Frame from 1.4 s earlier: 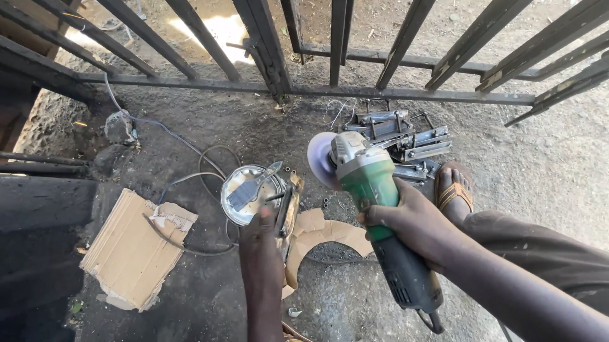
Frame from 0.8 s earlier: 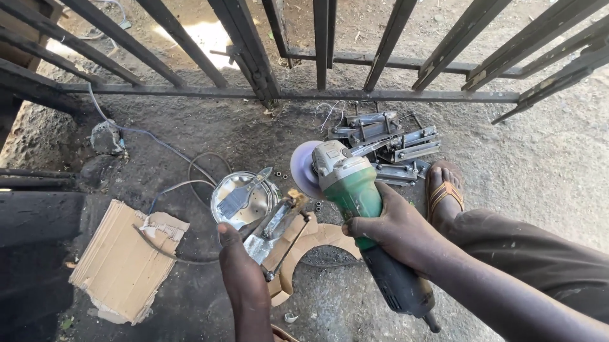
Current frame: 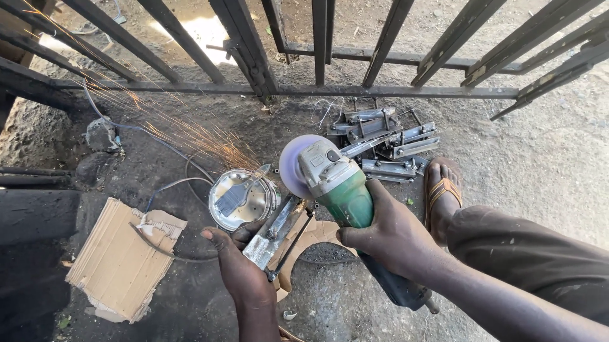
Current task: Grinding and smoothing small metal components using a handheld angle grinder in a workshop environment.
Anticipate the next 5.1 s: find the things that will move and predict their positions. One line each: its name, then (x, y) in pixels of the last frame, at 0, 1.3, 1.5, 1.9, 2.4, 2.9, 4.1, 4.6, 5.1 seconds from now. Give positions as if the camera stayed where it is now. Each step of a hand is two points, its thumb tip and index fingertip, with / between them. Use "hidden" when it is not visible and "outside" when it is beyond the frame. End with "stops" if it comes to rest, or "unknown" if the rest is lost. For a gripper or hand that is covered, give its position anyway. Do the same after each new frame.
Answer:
green angle grinder: (354, 207) (350, 208) (348, 224) (345, 235) (344, 232) (345, 232) (341, 229) stops
welded metal latch with rod: (275, 231) (274, 233) (275, 236) (268, 242) stops
left hand: (203, 234)/(263, 220) (199, 238)/(261, 219) (209, 235)/(268, 222) (202, 238)/(261, 220) (196, 241)/(261, 224) (192, 242)/(258, 224) (192, 240)/(240, 241) stops
right hand: (343, 236)/(358, 211) (340, 238)/(355, 211) (339, 258)/(347, 203) (339, 270)/(338, 228) (340, 265)/(335, 217) (343, 266)/(337, 221) (339, 265)/(334, 218) (339, 265)/(336, 220) (339, 261)/(336, 213)

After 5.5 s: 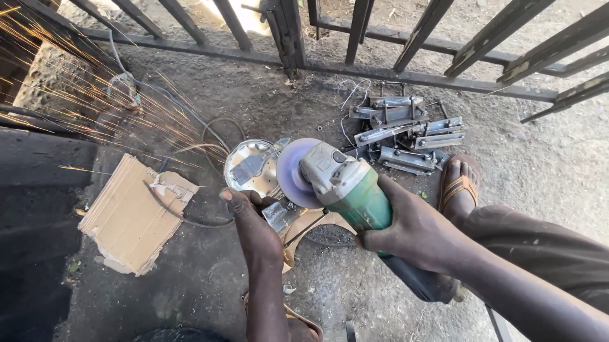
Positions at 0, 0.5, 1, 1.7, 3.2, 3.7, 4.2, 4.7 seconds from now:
green angle grinder: (364, 207) (360, 213) (357, 209) (359, 212) (384, 191) (384, 193) (371, 195) (359, 208)
welded metal latch with rod: (286, 211) (285, 216) (282, 214) (277, 212) (248, 187) (241, 184) (243, 190) (275, 182)
left hand: (221, 199)/(259, 203) (223, 197)/(252, 168) (216, 198)/(254, 179) (221, 183)/(263, 196) (199, 193)/(234, 182) (257, 209)/(233, 169) (196, 199)/(234, 168) (228, 193)/(252, 179)
right hand: (360, 242)/(359, 201) (357, 248)/(358, 211) (354, 246)/(352, 205) (350, 249)/(359, 211) (365, 216)/(377, 187) (367, 208)/(376, 192) (362, 229)/(369, 185) (356, 243)/(369, 213)

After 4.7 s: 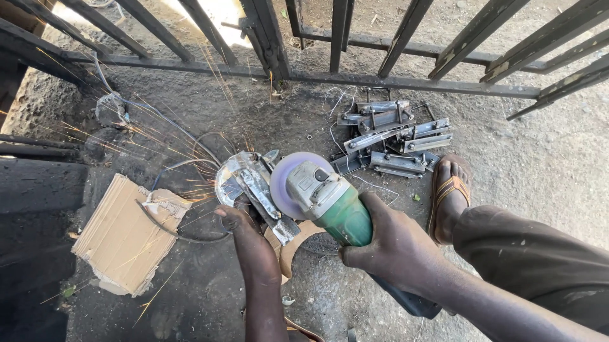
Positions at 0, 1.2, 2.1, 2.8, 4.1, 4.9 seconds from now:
green angle grinder: (348, 220) (352, 218) (368, 201) (380, 189) stops
welded metal latch with rod: (264, 198) (233, 203) (239, 242) (255, 217) (245, 194) (259, 195)
left hand: (214, 214)/(242, 196) (230, 203)/(233, 199) (233, 230)/(208, 223) (234, 226)/(238, 226) (175, 219)/(224, 190) (243, 202)/(240, 198)
right hand: (346, 256)/(358, 225) (347, 249)/(359, 215) (352, 225)/(362, 197) (362, 209)/(374, 188) (359, 208)/(371, 190) (353, 209)/(372, 189)

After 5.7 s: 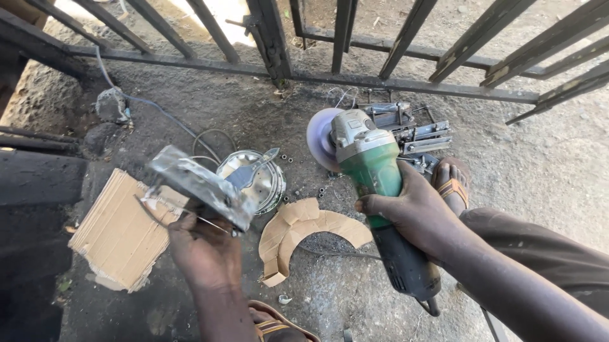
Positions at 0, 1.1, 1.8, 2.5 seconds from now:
green angle grinder: (378, 184) (356, 201) (355, 202) (354, 195)
welded metal latch with rod: (204, 188) (284, 209) (272, 218) (264, 237)
left hand: (195, 217)/(196, 193) (256, 193)/(285, 186) (243, 195)/(268, 187) (227, 221)/(246, 207)
right hand: (359, 204)/(372, 184) (349, 235)/(369, 209) (351, 237)/(359, 205) (339, 225)/(345, 182)

